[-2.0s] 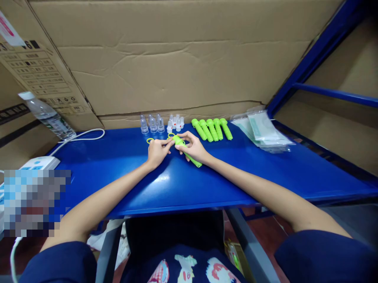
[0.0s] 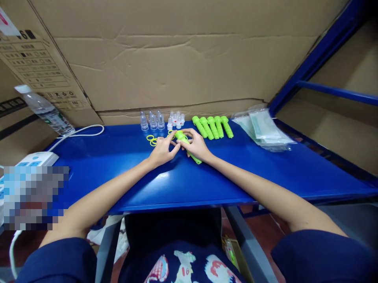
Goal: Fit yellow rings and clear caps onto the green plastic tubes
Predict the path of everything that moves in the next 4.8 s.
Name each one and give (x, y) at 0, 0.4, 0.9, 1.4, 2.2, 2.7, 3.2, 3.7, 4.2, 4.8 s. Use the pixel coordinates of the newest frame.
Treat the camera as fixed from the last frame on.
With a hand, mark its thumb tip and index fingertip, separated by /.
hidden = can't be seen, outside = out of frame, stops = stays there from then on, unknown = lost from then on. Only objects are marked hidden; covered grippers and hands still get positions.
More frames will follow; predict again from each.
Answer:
green plastic tube: (188, 148) (188, 148) (188, 147) (189, 147) (189, 147) (185, 149) (180, 143) (172, 141) (175, 145) (175, 147)
yellow ring: (182, 138) (182, 138) (181, 138) (183, 137) (183, 137) (180, 138) (177, 131) (172, 128) (175, 131) (174, 133)
left hand: (180, 146)/(179, 131) (179, 145)/(180, 133) (177, 141)/(179, 132) (179, 149)/(183, 136) (176, 141)/(178, 135) (173, 140)/(175, 135) (173, 136)/(176, 128) (172, 133)/(168, 125) (177, 140)/(170, 129) (175, 136)/(170, 133)
right hand: (177, 142)/(181, 132) (176, 142)/(181, 134) (176, 143)/(184, 136) (177, 139)/(186, 135) (177, 143)/(183, 132) (171, 140)/(179, 131) (171, 130)/(180, 125) (172, 132)/(177, 129) (174, 134)/(180, 130) (174, 135)/(179, 131)

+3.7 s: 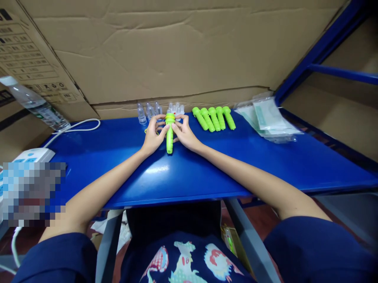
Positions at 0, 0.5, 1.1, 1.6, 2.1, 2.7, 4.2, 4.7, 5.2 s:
green plastic tube: (170, 134) (173, 138) (174, 141) (177, 129) (177, 133) (179, 134) (179, 138) (180, 136) (179, 134)
left hand: (170, 125)/(166, 118) (175, 133)/(168, 122) (173, 129)/(168, 125) (174, 115)/(169, 118) (175, 121)/(172, 119) (174, 122)/(171, 122) (175, 125)/(172, 123) (174, 125)/(172, 124) (174, 124)/(173, 121)

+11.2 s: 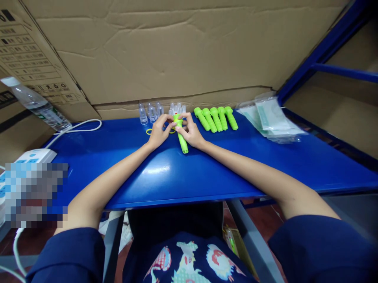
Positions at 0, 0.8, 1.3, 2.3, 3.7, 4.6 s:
right hand: (175, 128)/(179, 121) (177, 122)/(183, 117) (174, 127)/(180, 120) (174, 126)/(176, 117) (173, 130)/(174, 121) (173, 130)/(172, 132)

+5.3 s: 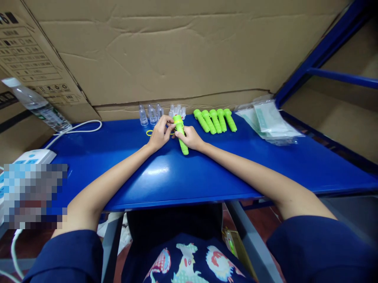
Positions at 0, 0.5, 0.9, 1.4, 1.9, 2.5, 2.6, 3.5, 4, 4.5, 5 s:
green plastic tube: (181, 135) (181, 132) (180, 129) (177, 126) (176, 126) (176, 128) (177, 127) (173, 124) (200, 114) (193, 118) (193, 117)
yellow ring: (178, 122) (179, 119) (177, 118) (175, 122) (174, 121) (173, 124) (173, 123) (166, 116) (195, 107) (190, 114) (191, 113)
left hand: (175, 125)/(173, 124) (173, 122)/(175, 120) (172, 123)/(175, 120) (173, 125)/(174, 122) (174, 125)/(174, 123) (174, 123)/(171, 128) (174, 123)/(171, 127) (159, 116)/(167, 122) (172, 129)/(174, 129) (174, 132)/(176, 132) (174, 134)/(177, 132)
right hand: (174, 133)/(174, 137) (173, 130)/(172, 130) (172, 130)/(173, 128) (173, 132)/(172, 128) (172, 131)/(173, 126) (170, 133)/(172, 124) (171, 133)/(173, 123) (173, 133)/(172, 123) (196, 116)/(202, 109) (192, 124)/(196, 119) (192, 122)/(194, 119)

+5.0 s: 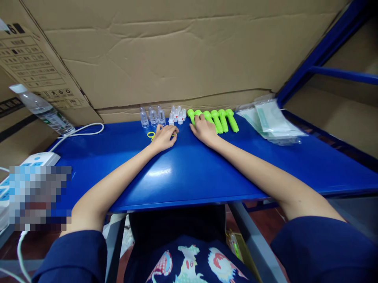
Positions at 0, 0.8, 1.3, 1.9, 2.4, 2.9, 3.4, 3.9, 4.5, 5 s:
green plastic tube: (199, 116) (200, 117) (186, 115) (179, 124) (177, 127) (176, 128) (176, 129) (176, 129) (176, 130) (177, 132)
left hand: (175, 135)/(178, 134) (174, 131)/(172, 133) (161, 117)/(163, 121) (165, 119)/(163, 118) (161, 119)/(163, 117) (162, 117)/(162, 115) (162, 119)/(165, 116) (162, 118)/(166, 117) (173, 123)/(172, 114) (177, 129)/(173, 110)
right hand: (192, 123)/(195, 120) (200, 120)/(204, 121) (187, 122)/(193, 115) (182, 131)/(184, 122) (181, 133)/(183, 127) (180, 134)/(183, 127) (180, 134)/(182, 128) (180, 135)/(181, 129) (179, 136)/(178, 127) (177, 140)/(171, 120)

